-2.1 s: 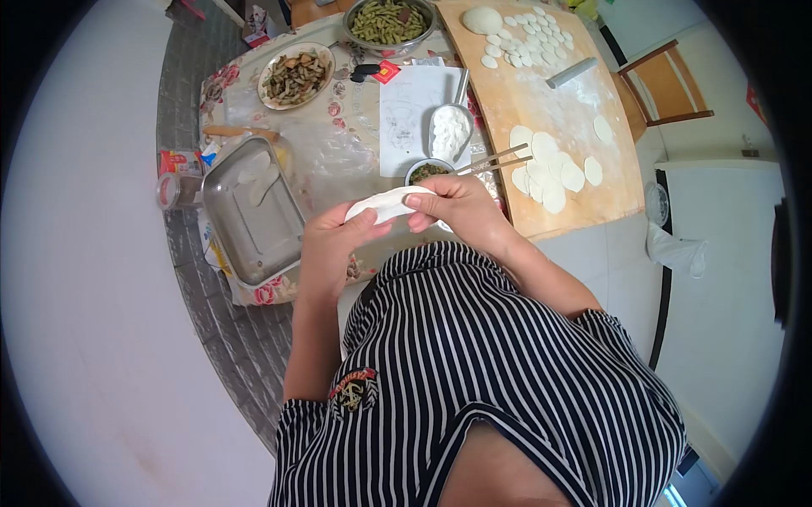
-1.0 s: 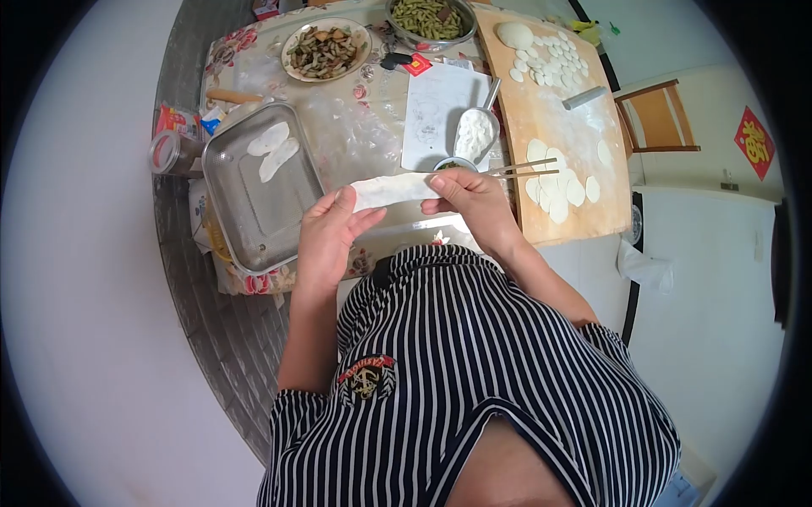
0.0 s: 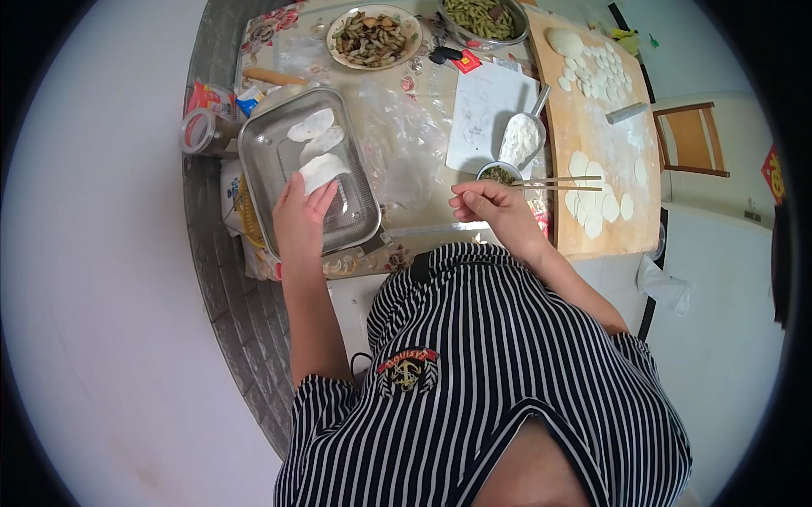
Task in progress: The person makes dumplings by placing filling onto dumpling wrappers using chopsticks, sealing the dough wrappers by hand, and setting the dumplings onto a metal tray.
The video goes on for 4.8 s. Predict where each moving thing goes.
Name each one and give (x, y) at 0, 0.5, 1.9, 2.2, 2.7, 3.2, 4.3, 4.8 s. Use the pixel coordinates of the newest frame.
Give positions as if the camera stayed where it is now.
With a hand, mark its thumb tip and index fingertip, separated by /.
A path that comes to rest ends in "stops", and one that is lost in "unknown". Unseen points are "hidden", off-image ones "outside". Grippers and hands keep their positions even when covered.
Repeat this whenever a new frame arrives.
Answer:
white dumpling wrapper: hidden hidden (608, 226) (522, 203) (445, 230) (458, 217) (465, 217) (512, 201)
pair of wooden chopsticks: (556, 183) (556, 183) (556, 183) (556, 183) (567, 185) (557, 197) (545, 197) (571, 197)
left hand: (293, 174)/(309, 172) (277, 179)/(276, 172) (610, 223)/(617, 196) (533, 200)/(531, 195) (447, 223)/(447, 215) (462, 210)/(461, 202) (466, 209)/(467, 200) (488, 179)/(517, 182)
right hand: (468, 195)/(455, 191) (515, 205)/(503, 204) (614, 226)/(618, 221) (590, 200)/(583, 193) (565, 180)/(556, 186) (560, 192)/(550, 194) (547, 185)/(535, 190) (579, 184)/(562, 187)

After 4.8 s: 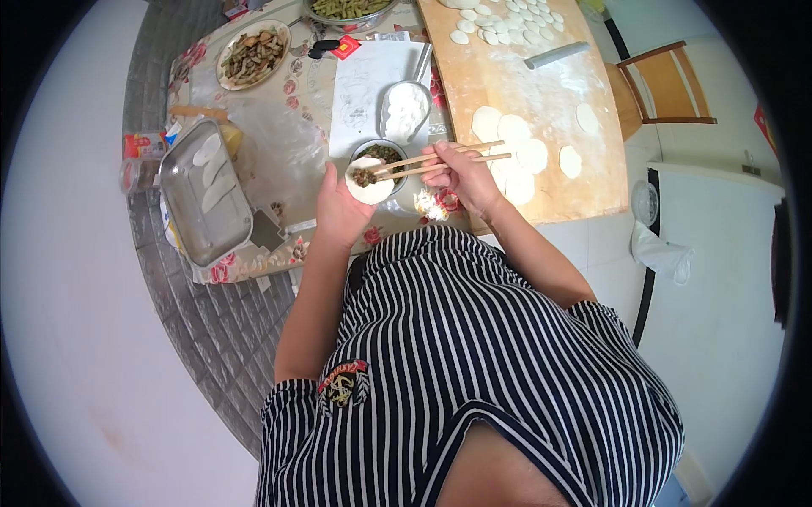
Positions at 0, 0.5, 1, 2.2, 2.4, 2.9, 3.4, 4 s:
white dumpling wrapper: (369, 180) (364, 175) (362, 177) (380, 189) (395, 187) (415, 233) (413, 276) (354, 272)
left hand: (333, 163)/(372, 158) (335, 162)/(361, 155) (331, 165)/(359, 157) (366, 171)/(394, 167) (391, 182)/(402, 164) (424, 249)/(413, 196) (399, 308)/(428, 241) (295, 243)/(365, 226)
right hand: (443, 142)/(424, 151) (458, 136)/(441, 145) (448, 136)/(430, 148) (397, 232)/(381, 209) (403, 232)/(391, 213) (419, 244)/(416, 217) (425, 359)/(385, 214) (321, 307)/(292, 206)

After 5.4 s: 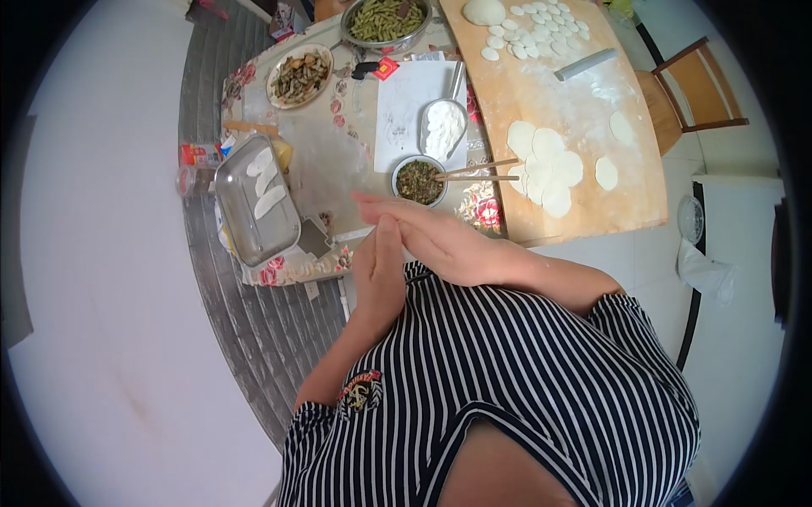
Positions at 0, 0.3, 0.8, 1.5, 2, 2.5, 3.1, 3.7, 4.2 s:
white dumpling wrapper: hidden (395, 202) (400, 191) (404, 189) (407, 182) (414, 180) (423, 185) (409, 189) (409, 196)
left hand: (387, 222)/(403, 233) (379, 186)/(397, 183) (397, 201)/(388, 171) (400, 193)/(396, 177) (393, 191)/(391, 176) (403, 194)/(393, 167) (406, 188)/(380, 150) (400, 191)/(397, 174) (391, 188)/(399, 181)
right hand: (402, 229)/(367, 205) (420, 193)/(404, 151) (405, 199)/(396, 184) (417, 191)/(409, 183) (422, 184)/(415, 175) (425, 185)/(413, 171) (428, 191)/(413, 177) (419, 191)/(411, 184) (425, 192)/(418, 189)

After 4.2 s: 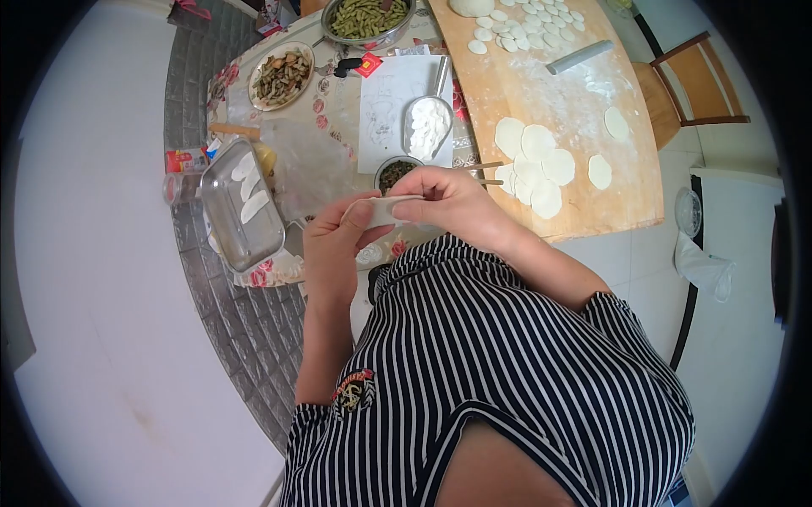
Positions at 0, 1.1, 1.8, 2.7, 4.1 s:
white dumpling wrapper: (383, 210) (323, 228) (301, 241) (249, 210) (223, 188)
left hand: (365, 203)/(374, 193) (282, 228)/(302, 219) (266, 251)/(276, 235) (222, 222)/(230, 216) (407, 204)/(411, 193)
right hand: (399, 206)/(393, 203) (319, 229)/(325, 227) (293, 248)/(299, 244) (275, 234)/(272, 224) (565, 167)/(577, 172)

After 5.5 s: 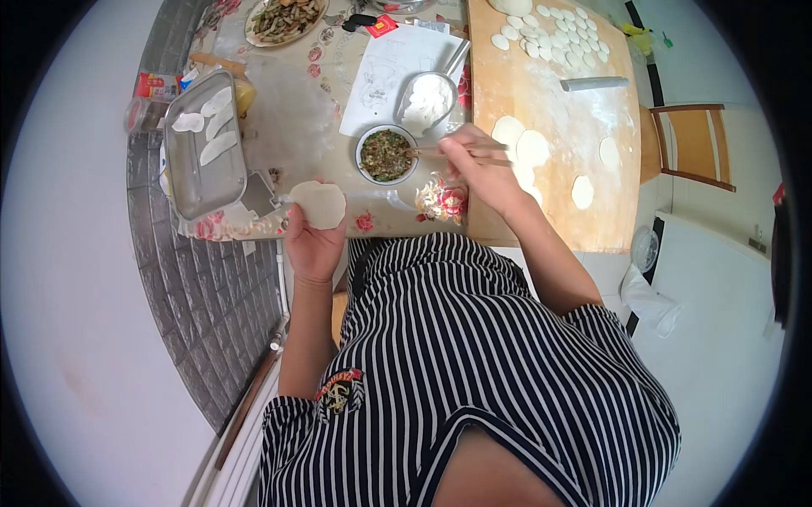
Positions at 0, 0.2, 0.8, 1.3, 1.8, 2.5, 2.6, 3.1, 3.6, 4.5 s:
white dumpling wrapper: (317, 205) (316, 186) (337, 167) (338, 166) (359, 158) (372, 163) (367, 163) (347, 170) (434, 184) (486, 266)
pair of wooden chopsticks: (457, 153) (444, 148) (438, 150) (438, 153) (445, 157) (451, 166) (451, 167) (452, 156) (462, 155) (462, 155)
left hand: (290, 205)/(305, 180) (291, 185)/(310, 165) (324, 152)/(339, 147) (324, 151)/(341, 147) (334, 142)/(359, 136) (350, 153)/(377, 140) (345, 154)/(372, 141) (312, 161)/(354, 144) (446, 200)/(421, 158) (526, 320)/(531, 238)
right hand: (443, 143)/(439, 149) (450, 133)/(438, 135) (441, 130)/(427, 135) (446, 136)/(430, 142) (472, 138)/(450, 143) (472, 146)/(449, 154) (470, 147)/(449, 157) (451, 141)/(442, 145) (440, 235)/(428, 223) (531, 301)/(554, 282)

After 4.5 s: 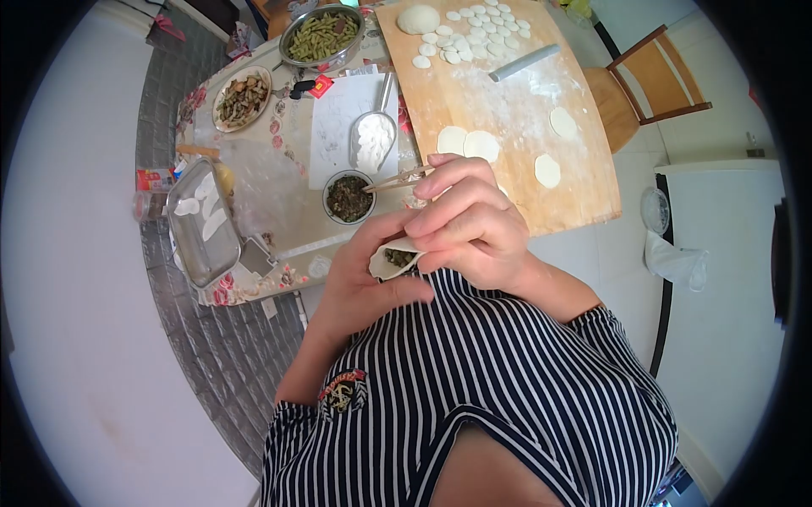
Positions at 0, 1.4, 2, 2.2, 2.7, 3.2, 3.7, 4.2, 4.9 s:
white dumpling wrapper: (397, 257) (432, 229) (422, 222) (418, 220) (411, 215) (411, 206) (411, 196) (405, 191) (397, 200)
left hand: (431, 292)/(415, 218) (407, 193)/(429, 200) (422, 202)/(426, 226) (392, 196)/(407, 217) (403, 219)/(397, 191) (400, 209)/(395, 190) (396, 208)/(393, 184) (387, 203)/(382, 178) (369, 194)/(372, 182)
right hand: (416, 270)/(423, 244) (429, 199)/(387, 184) (437, 219)/(404, 178) (425, 212)/(404, 175) (410, 222)/(399, 208) (415, 211)/(408, 197) (425, 200)/(412, 187) (423, 198)/(408, 185) (417, 196)/(402, 189)

